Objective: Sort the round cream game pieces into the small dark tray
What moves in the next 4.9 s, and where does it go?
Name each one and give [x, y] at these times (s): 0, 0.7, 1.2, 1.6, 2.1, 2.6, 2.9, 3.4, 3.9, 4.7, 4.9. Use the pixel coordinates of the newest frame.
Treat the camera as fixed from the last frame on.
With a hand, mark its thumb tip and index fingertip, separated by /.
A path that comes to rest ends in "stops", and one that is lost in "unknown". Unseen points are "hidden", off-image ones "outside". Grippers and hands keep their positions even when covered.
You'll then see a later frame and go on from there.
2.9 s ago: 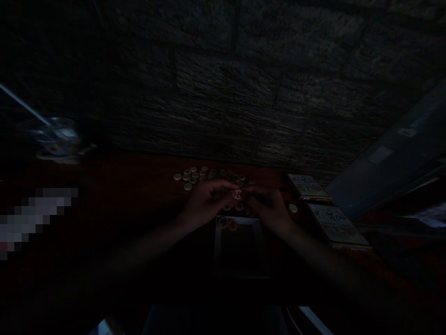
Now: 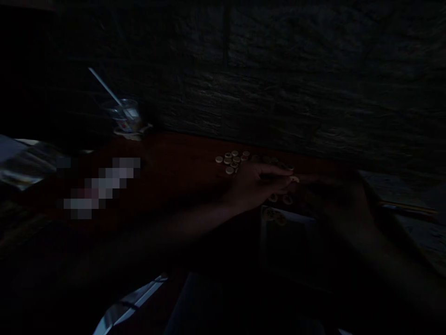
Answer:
round cream game piece with red character: [293, 180] [289, 186] [295, 175] [293, 179] [298, 180] [301, 183] [300, 183] stops
left hand: [295, 181]/[297, 175] [298, 189]/[299, 177] [296, 183]/[295, 175] [293, 182]/[295, 175] [304, 193]/[308, 173] [299, 193]/[306, 173] [299, 191]/[304, 177] [308, 191]/[300, 186] [306, 187]/[307, 187] stops
right hand: [292, 184]/[291, 182] [293, 181]/[291, 183] [296, 184]/[293, 176] [297, 184]/[295, 181] [302, 184]/[296, 177] [303, 185]/[294, 184] [303, 185]/[295, 180] [299, 198]/[298, 180] [297, 198]/[299, 179] [299, 197]/[299, 180] [296, 198]/[298, 179]

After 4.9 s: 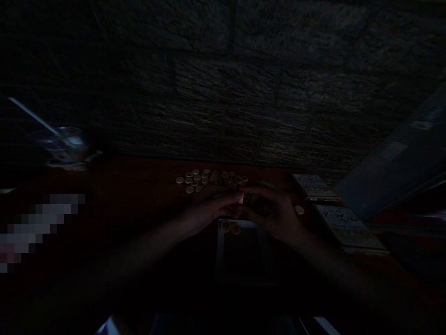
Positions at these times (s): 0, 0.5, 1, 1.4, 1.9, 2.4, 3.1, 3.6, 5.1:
right hand: [240, 209]/[239, 192] [241, 208]/[239, 192] [242, 205]/[239, 189] [239, 210]/[240, 194] [244, 200]/[240, 190] stops

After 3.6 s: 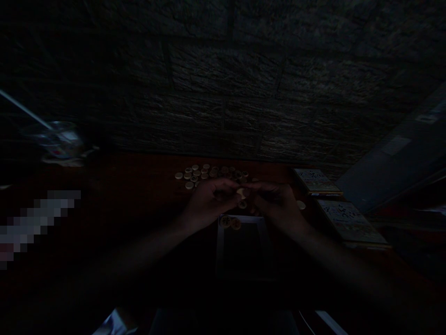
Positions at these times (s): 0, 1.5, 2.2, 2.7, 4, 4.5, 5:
left hand: [244, 198]/[243, 191] [242, 198]/[249, 185] [245, 200]/[251, 187] [243, 200]/[248, 181] [241, 195]/[249, 185] [241, 189]/[243, 185] [244, 191]/[243, 183]

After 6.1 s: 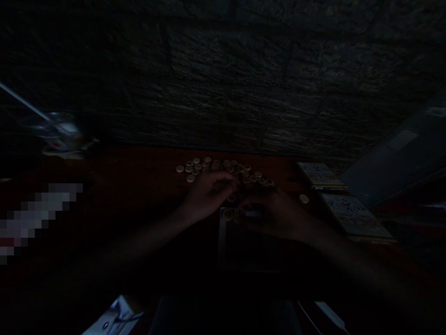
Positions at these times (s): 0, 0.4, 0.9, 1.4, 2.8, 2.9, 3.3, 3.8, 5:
left hand: [236, 184]/[241, 185] [236, 185]/[242, 186] [237, 186]/[243, 187] [231, 178]/[238, 179] [215, 173]/[216, 177] [215, 173]/[216, 178] [215, 174]/[215, 179] [213, 172]/[212, 178] [221, 171]/[230, 167]
right hand: [245, 221]/[238, 215] [246, 221]/[238, 217] [246, 222]/[238, 222] [254, 196]/[249, 197] [263, 178]/[255, 179] [262, 179]/[254, 179] [265, 178]/[256, 178] [269, 171]/[260, 172] [266, 174]/[255, 176]

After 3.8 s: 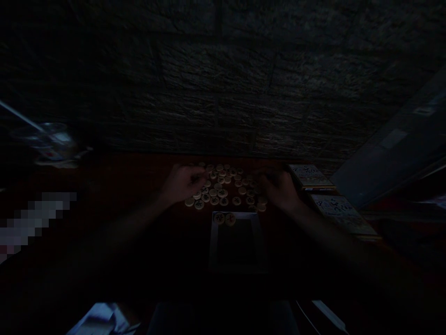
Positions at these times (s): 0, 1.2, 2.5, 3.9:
round cream game piece with dark character: hidden hidden [207, 167] [240, 191]
left hand: [204, 176]/[205, 183] [213, 175]/[223, 171] [211, 167]/[213, 166] [240, 195]/[245, 187]
right hand: [259, 174]/[251, 175] [256, 177]/[246, 179] [255, 177]/[246, 177] [236, 193]/[237, 197]

